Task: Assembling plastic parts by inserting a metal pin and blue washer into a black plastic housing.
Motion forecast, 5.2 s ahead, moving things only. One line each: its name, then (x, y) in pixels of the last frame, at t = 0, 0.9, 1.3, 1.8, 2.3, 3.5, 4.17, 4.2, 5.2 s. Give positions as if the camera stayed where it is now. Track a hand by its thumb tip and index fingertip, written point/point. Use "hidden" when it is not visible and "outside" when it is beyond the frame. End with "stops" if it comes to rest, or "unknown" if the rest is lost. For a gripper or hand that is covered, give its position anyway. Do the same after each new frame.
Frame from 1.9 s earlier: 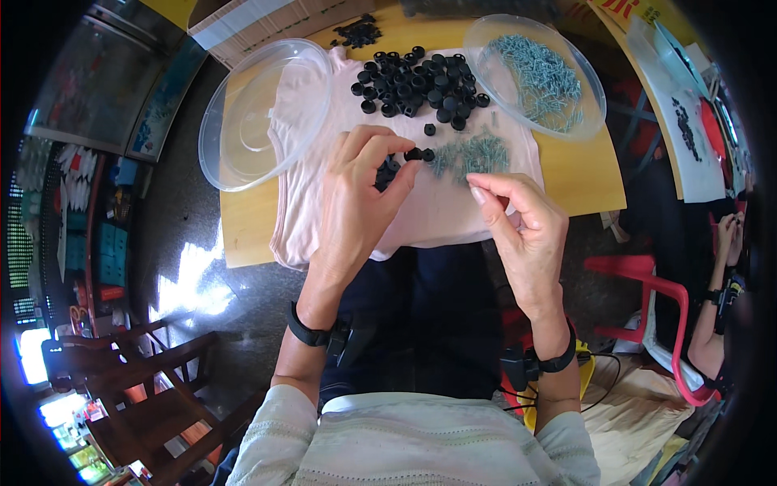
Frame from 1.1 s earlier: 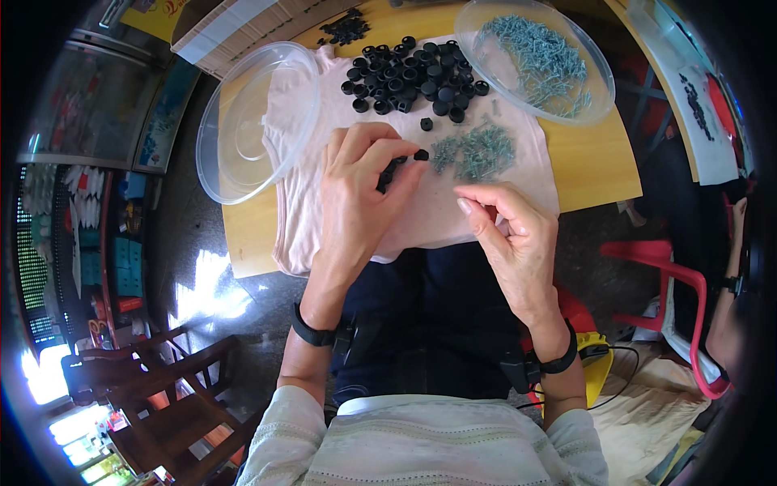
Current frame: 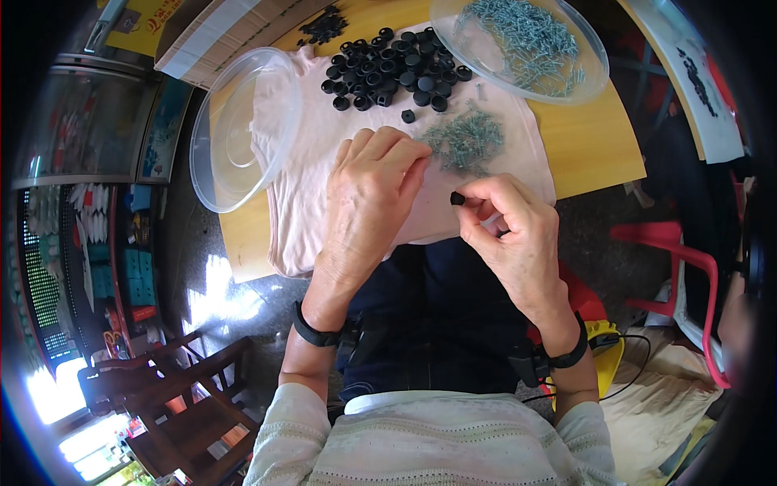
black hexagonal plastic base: (458, 198) (453, 185) (458, 185) hidden hidden (453, 192) (454, 209) (454, 212) (429, 241)
small metal spring: hidden (424, 172) (438, 167) (423, 185) (413, 194) (411, 221) (422, 220) (424, 219) hidden
left hand: (421, 163)/(422, 149) (417, 181)/(416, 166) (422, 185)/(427, 168) (415, 197)/(410, 171) (410, 207)/(412, 180) (401, 227)/(401, 219) (406, 233)/(407, 221) (407, 232)/(408, 220) (401, 270)/(393, 272)
right hand: (466, 209)/(470, 195) (458, 197)/(453, 178) (470, 197)/(468, 178) (438, 196)/(443, 190) (433, 205)/(439, 201) (467, 177)/(463, 163) (461, 219)/(456, 197) (458, 224)/(453, 201) (436, 252)/(425, 229)

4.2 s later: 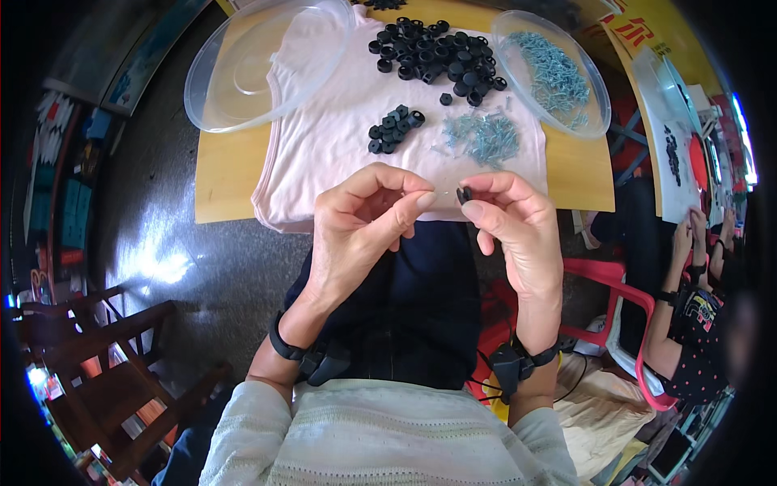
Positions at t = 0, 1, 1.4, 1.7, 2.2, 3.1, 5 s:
black hexagonal plastic base: (464, 194) (443, 213) (429, 232) (427, 269) (407, 275) (456, 276) (441, 223)
small metal spring: (442, 192) hidden hidden hidden hidden (448, 282) (426, 223)
left hand: (424, 199)/(423, 190) (415, 234)/(422, 229) (398, 254)/(407, 254) (395, 293)/(399, 296) (382, 281)/(392, 285) (428, 286)/(434, 267) (407, 225)/(414, 190)
right hand: (467, 206)/(465, 185) (450, 224)/(439, 202) (434, 243)/(426, 217) (439, 284)/(428, 257) (415, 291)/(412, 262) (463, 294)/(463, 260) (443, 234)/(445, 204)

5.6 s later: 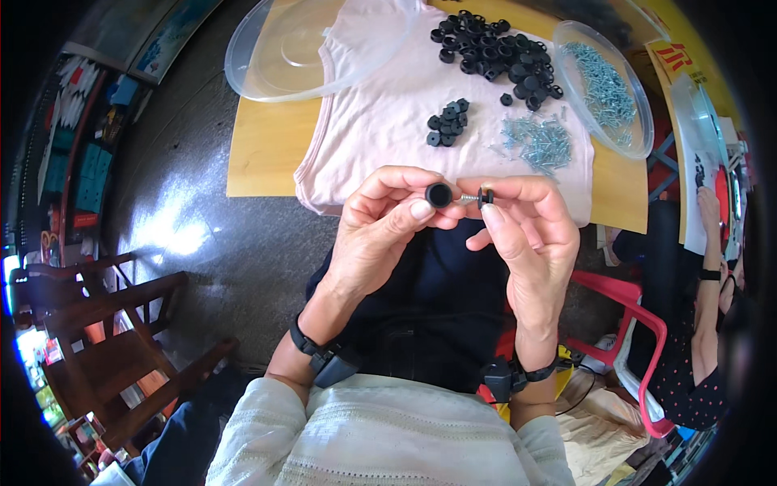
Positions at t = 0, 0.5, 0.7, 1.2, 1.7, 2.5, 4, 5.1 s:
black hexagonal plastic base: (486, 198) (455, 182) (448, 184) (450, 190) (465, 194) (482, 193) (477, 197) (468, 230)
small metal spring: (469, 198) (440, 182) (434, 183) hidden hidden hidden hidden hidden
round black plastic cap: (438, 194) (428, 182) (426, 182) (432, 188) (452, 194) (468, 195) (471, 197) (463, 231)
left hand: (419, 206)/(431, 175) (415, 196)/(417, 162) (413, 196)/(413, 163) (419, 202)/(419, 169) (435, 211)/(441, 182) (454, 217)/(460, 191) (464, 216)/(463, 203) (453, 243)/(446, 189)
right hand: (487, 211)/(491, 186) (458, 198)/(465, 172) (452, 198)/(458, 171) (453, 202)/(459, 182) (472, 210)/(478, 185) (489, 205)/(497, 186) (478, 215)/(492, 195) (467, 242)/(478, 222)

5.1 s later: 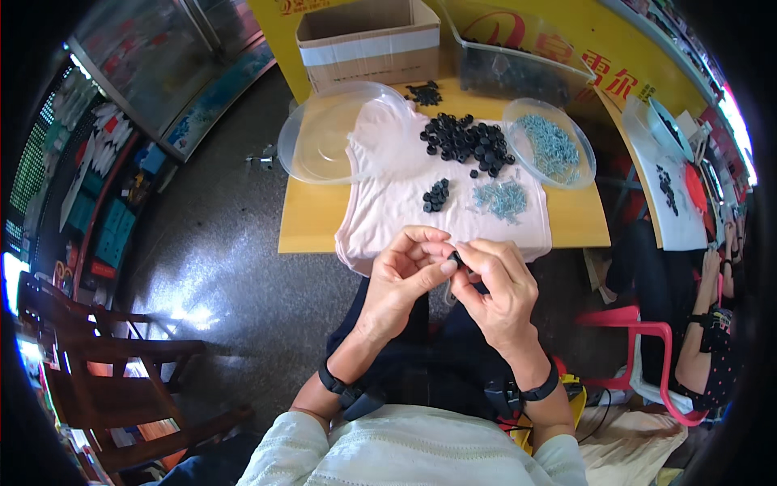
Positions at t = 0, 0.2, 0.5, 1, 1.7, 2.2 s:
black hexagonal plastic base: (458, 258) (462, 260) (472, 213) hidden hidden hidden
round black plastic cap: (454, 259) (458, 262) (470, 214) hidden hidden hidden
left hand: (448, 266)/(440, 234) (454, 269)/(448, 239) (434, 251)/(433, 223) (407, 228)/(409, 220) (385, 226)/(387, 207) unknown
right hand: (459, 270)/(461, 247) (466, 271)/(467, 249) (473, 225)/(479, 202) (542, 38)/(554, 24) (715, 319)/(743, 187) (717, 347)/(731, 308)

